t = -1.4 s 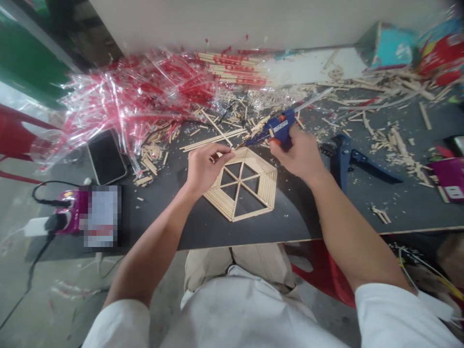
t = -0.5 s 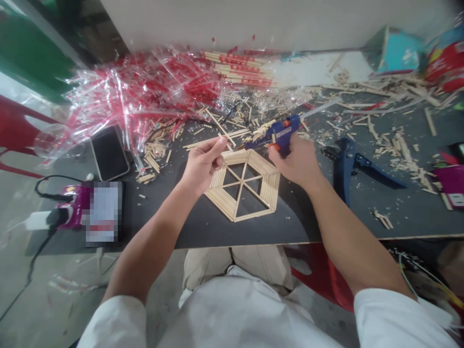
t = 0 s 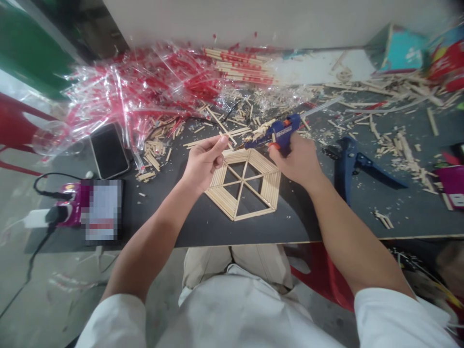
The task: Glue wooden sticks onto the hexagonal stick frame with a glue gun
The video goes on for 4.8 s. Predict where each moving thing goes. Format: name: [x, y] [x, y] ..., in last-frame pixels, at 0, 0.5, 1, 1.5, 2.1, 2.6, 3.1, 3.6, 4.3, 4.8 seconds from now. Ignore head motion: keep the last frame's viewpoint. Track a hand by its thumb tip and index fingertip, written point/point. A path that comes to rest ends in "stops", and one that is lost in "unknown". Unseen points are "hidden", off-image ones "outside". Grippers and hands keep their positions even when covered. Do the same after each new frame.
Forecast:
blue hot glue gun: [283, 130] [299, 119] [300, 129] stops
short wooden stick piece: [230, 143] [231, 140] [242, 153] [243, 157] [234, 160] [233, 161] [233, 161] [235, 160] [244, 160] [245, 160]
left hand: [231, 136]/[227, 143] [235, 139]/[230, 142] [252, 161]/[242, 157] [224, 146]/[224, 144] [222, 150]/[226, 147] [223, 150]/[226, 148] [223, 153]/[229, 152] [227, 156]/[232, 154] [240, 161]/[236, 169] [239, 161]/[235, 169]
right hand: [270, 148]/[277, 148] [279, 140]/[291, 136] [244, 161]/[247, 151] [244, 160]/[245, 150] [240, 160]/[232, 162] [239, 160]/[232, 163] [239, 160]/[236, 164] [239, 162]/[236, 161] [250, 159]/[247, 158] [253, 156]/[249, 159]

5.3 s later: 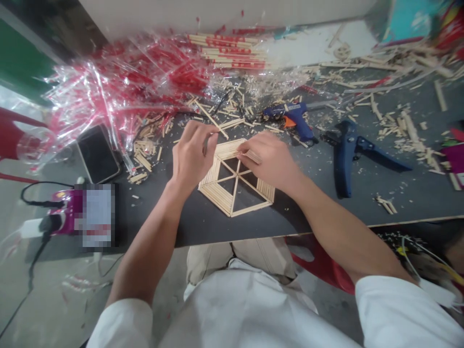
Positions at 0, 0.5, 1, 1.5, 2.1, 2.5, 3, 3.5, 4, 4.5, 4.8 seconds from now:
left hand: [216, 137]/[221, 134] [216, 144]/[222, 144] [217, 144]/[223, 144] [218, 144]/[222, 145] [229, 152]/[228, 151] [214, 144]/[217, 144] [215, 147]/[219, 144] [216, 153]/[219, 147] [209, 145]/[215, 142] [213, 146]/[217, 144] [221, 149]/[225, 147]
right hand: [239, 154]/[237, 157] [228, 157]/[225, 163] [229, 158]/[226, 163] [231, 157]/[226, 155] [251, 145]/[245, 147] [235, 154]/[241, 150] [242, 147]/[242, 149] [246, 144]/[244, 147] [259, 127]/[260, 142] [257, 129]/[254, 135] [268, 122]/[259, 131]

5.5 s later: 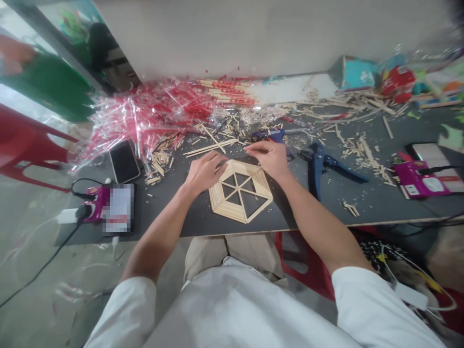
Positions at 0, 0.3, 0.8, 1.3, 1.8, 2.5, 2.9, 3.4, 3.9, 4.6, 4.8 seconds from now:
long wooden stick: [213, 138] [213, 138] [213, 138] [213, 138] [212, 141] [237, 158] [242, 145] [243, 158] [245, 168] stops
left hand: [225, 164]/[227, 161] [245, 177]/[247, 164] [238, 174]/[236, 161] [213, 155]/[225, 147] [216, 153]/[222, 154] [231, 161]/[239, 160] [219, 153]/[221, 153] [227, 161]/[227, 161] [227, 160]/[228, 162] stops
right hand: [244, 150]/[246, 150] [246, 146]/[247, 145] [244, 152]/[247, 151] [242, 154]/[245, 154] [242, 158]/[242, 157] [237, 160]/[238, 161] [261, 141]/[258, 142] [245, 158]/[241, 159] [252, 167]/[251, 170] [248, 172]/[247, 174] [247, 172]/[248, 174]

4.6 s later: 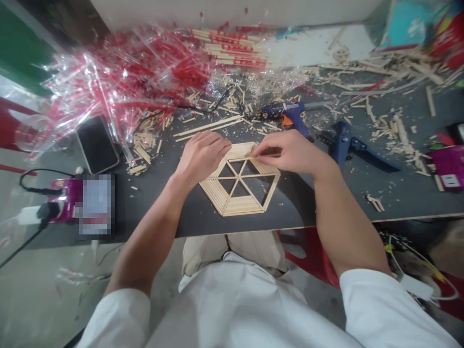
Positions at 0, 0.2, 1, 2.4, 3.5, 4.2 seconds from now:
left hand: [230, 146]/[230, 149] [230, 147]/[230, 149] [233, 150]/[233, 153] [237, 158]/[236, 164] stops
right hand: [256, 159]/[253, 162] [255, 160]/[254, 162] [249, 160]/[251, 163] [250, 158]/[253, 160] [246, 160]/[249, 160] [245, 158]/[245, 158]

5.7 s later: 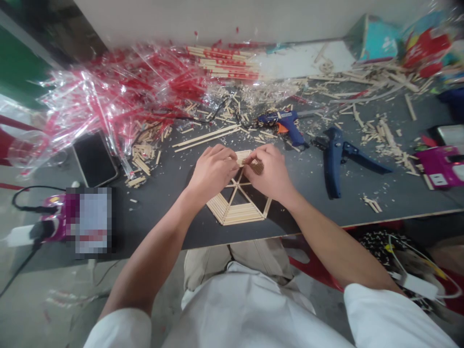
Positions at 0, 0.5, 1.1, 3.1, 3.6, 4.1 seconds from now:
blue-handled cutter: [340, 151] [340, 151] [340, 151] [340, 151] [340, 151] [362, 163]
long wooden stick: [245, 163] [246, 162] [248, 159] [258, 154] [260, 153] [261, 146]
left hand: [238, 167]/[235, 172] [241, 163]/[241, 165] [232, 163]/[238, 164] [224, 161]/[232, 164] [225, 159]/[233, 162] [229, 158]/[234, 161]

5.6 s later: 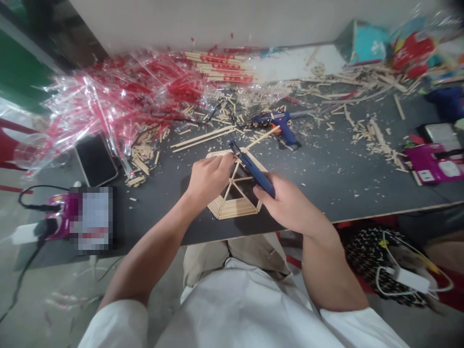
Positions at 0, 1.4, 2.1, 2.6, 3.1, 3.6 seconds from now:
blue-handled cutter: [254, 171] [261, 164] [318, 167] stops
long wooden stick: [257, 141] [246, 88] stops
left hand: [231, 160]/[230, 164] [224, 170]/[226, 175] [233, 172]/[227, 162] [227, 166]/[219, 153] [224, 162]/[213, 155] [215, 153]/[217, 154]
right hand: [255, 185]/[252, 184] [261, 175]/[278, 186] [322, 193]/[337, 177] [272, 246]/[274, 251] [286, 243]/[284, 248] [309, 206]/[296, 212]

